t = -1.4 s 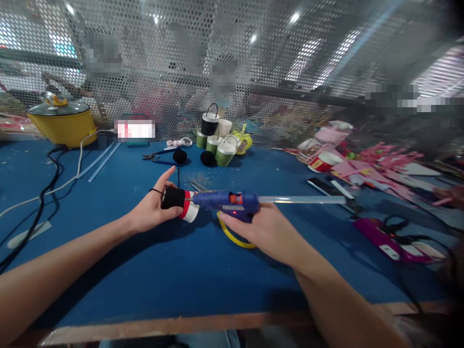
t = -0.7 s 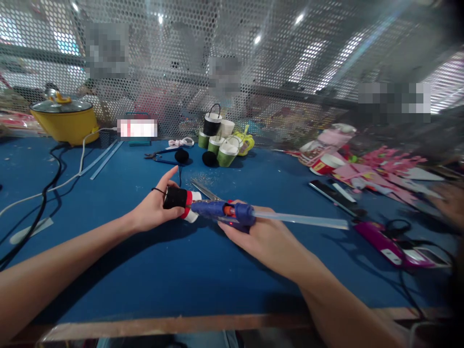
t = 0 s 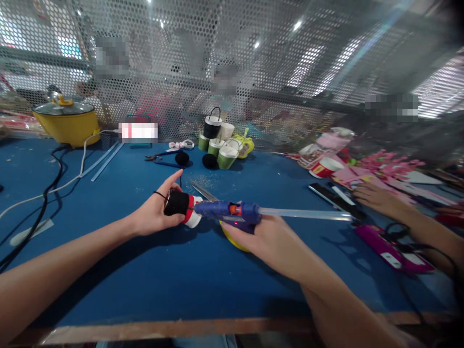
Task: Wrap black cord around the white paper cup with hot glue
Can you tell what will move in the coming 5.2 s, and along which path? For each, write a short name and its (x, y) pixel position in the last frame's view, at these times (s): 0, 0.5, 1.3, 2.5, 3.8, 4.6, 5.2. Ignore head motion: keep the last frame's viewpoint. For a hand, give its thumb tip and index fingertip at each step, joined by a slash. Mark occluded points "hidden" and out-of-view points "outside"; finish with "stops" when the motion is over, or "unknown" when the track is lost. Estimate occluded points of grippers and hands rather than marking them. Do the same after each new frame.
white and red paper cup wrapped in black cord: (183, 207) (185, 209) (185, 208) (184, 207) (186, 206) (188, 210) (191, 219)
blue hot glue gun: (232, 212) (231, 201) (232, 203) (229, 207) (217, 180) (226, 184) (240, 189)
black cord: (160, 193) (161, 197) (160, 195) (161, 195) (162, 192) (191, 176) (196, 184)
left hand: (184, 215)/(184, 171) (183, 219)/(185, 172) (184, 217)/(185, 171) (185, 215)/(183, 171) (185, 214)/(183, 170) (189, 218)/(188, 175) (189, 230)/(195, 179)
right hand: (225, 222)/(231, 230) (225, 209)/(232, 224) (226, 215)/(237, 228) (225, 214)/(226, 220) (217, 178)/(221, 185) (194, 183)/(200, 184) (197, 188)/(203, 191)

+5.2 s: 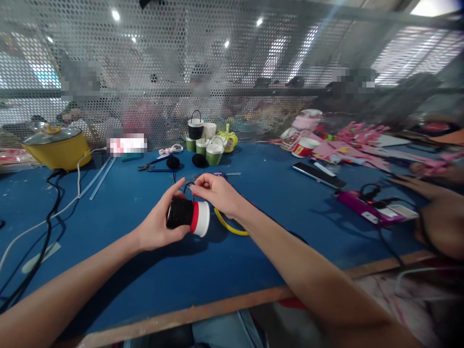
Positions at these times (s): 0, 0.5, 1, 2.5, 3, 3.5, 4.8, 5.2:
white and red paper cup wrapped in black cord: (188, 216) (191, 217) (192, 218) (190, 210) (186, 211) (192, 220) (184, 208) (181, 207)
blue hot glue gun: (220, 176) (220, 176) (220, 176) (220, 176) (220, 176) (220, 176) (218, 178) (217, 198)
black cord: (188, 184) (189, 187) (189, 188) (185, 191) (180, 191) (186, 196) (161, 197) (159, 195)
left hand: (188, 226)/(186, 180) (188, 230)/(190, 182) (186, 231)/(193, 185) (193, 217)/(188, 200) (191, 215)/(185, 200) (193, 229)/(193, 209) (184, 216)/(174, 178) (184, 213)/(173, 176)
right hand: (190, 188)/(195, 189) (189, 193)/(194, 198) (188, 194)/(193, 198) (190, 191)/(195, 195) (187, 194)/(192, 199) (177, 187)/(179, 187) (217, 193)/(220, 197) (220, 208)/(227, 219)

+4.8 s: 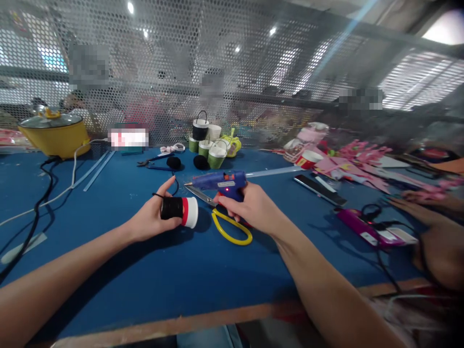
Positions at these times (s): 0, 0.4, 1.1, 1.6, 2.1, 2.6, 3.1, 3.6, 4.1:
blue hot glue gun: (221, 183) (219, 204) (217, 211) (219, 204) (218, 209) (219, 200) (217, 198) (219, 205) (218, 210)
right hand: (216, 198)/(219, 202) (218, 214)/(224, 226) (218, 219)/(222, 226) (220, 213)/(221, 220) (220, 219)/(222, 226) (220, 210)/(232, 225) (218, 208)/(232, 221) (220, 215)/(223, 222) (219, 220)/(221, 225)

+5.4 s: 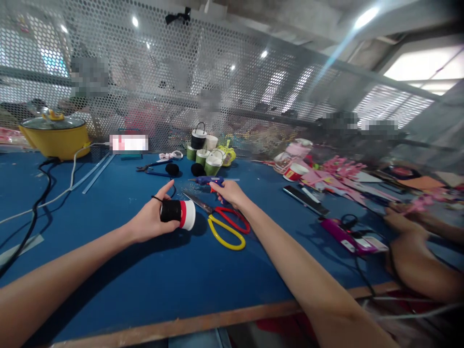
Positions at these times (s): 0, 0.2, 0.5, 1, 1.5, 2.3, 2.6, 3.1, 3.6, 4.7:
white and red paper cup wrapped in black cord: (178, 213) (179, 213) (177, 217) (184, 223) (186, 226) (187, 222) (188, 222) (183, 222) stops
black cord: (157, 198) (158, 199) (160, 200) (185, 189) (186, 191) (186, 196) (187, 196) (184, 195) stops
left hand: (177, 221)/(174, 181) (178, 222)/(174, 182) (181, 224)/(184, 196) (183, 232)/(183, 191) (182, 238)/(187, 193) (182, 233)/(190, 191) (188, 239)/(188, 191) (188, 231)/(184, 195) (189, 230)/(183, 193) (184, 228)/(180, 190)
right hand: (210, 183)/(214, 194) (208, 185)/(212, 191) (165, 211)/(169, 212) (188, 194)/(194, 198) (188, 199)/(193, 203) (186, 201)/(190, 204) (188, 199)/(191, 202) (183, 203)/(188, 208) (185, 202)/(190, 206) (184, 200)/(186, 202)

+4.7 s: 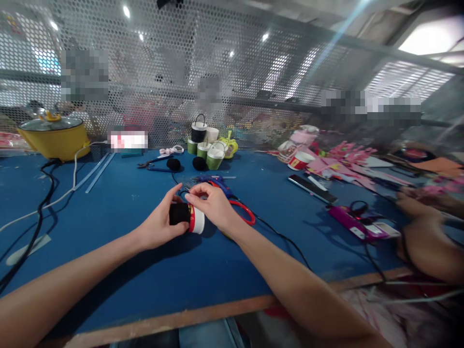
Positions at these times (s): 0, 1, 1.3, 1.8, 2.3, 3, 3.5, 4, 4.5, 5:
white and red paper cup wrapped in black cord: (187, 217) (187, 217) (185, 215) (180, 209) (179, 208) (179, 210) (181, 211) stops
blue hot glue gun: (218, 183) (215, 182) (214, 173) (224, 189) (219, 202) (219, 202) stops
black cord: (183, 191) (164, 199) (165, 199) (160, 194) (159, 192) (160, 194) (161, 195) (162, 196) stops
left hand: (188, 223)/(183, 185) (187, 224)/(180, 179) (185, 223)/(182, 178) (181, 216)/(175, 175) (181, 214)/(174, 174) (181, 218)/(177, 176) (181, 219)/(179, 176) (180, 223)/(181, 178) stops
right hand: (186, 195)/(189, 197) (214, 173)/(217, 177) (219, 184)/(219, 176) (219, 204)/(226, 213) (217, 213)/(233, 225) (219, 214)/(227, 224) (220, 211)/(237, 225) (221, 210)/(236, 222) stops

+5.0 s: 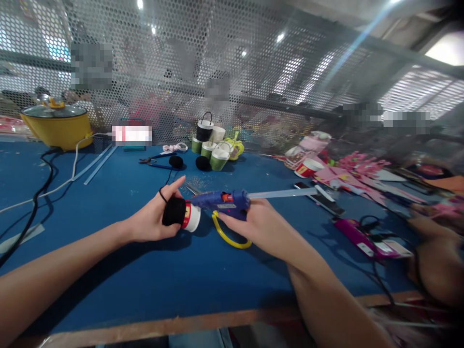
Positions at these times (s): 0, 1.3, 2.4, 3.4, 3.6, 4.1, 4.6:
blue hot glue gun: (224, 202) (225, 204) (225, 207) (223, 200) (221, 197) (217, 175) (220, 185)
right hand: (221, 210)/(239, 225) (223, 213)/(237, 227) (223, 216)/(237, 230) (221, 210)/(233, 223) (219, 209)/(231, 221) (218, 177)/(223, 189) (167, 205)/(173, 206)

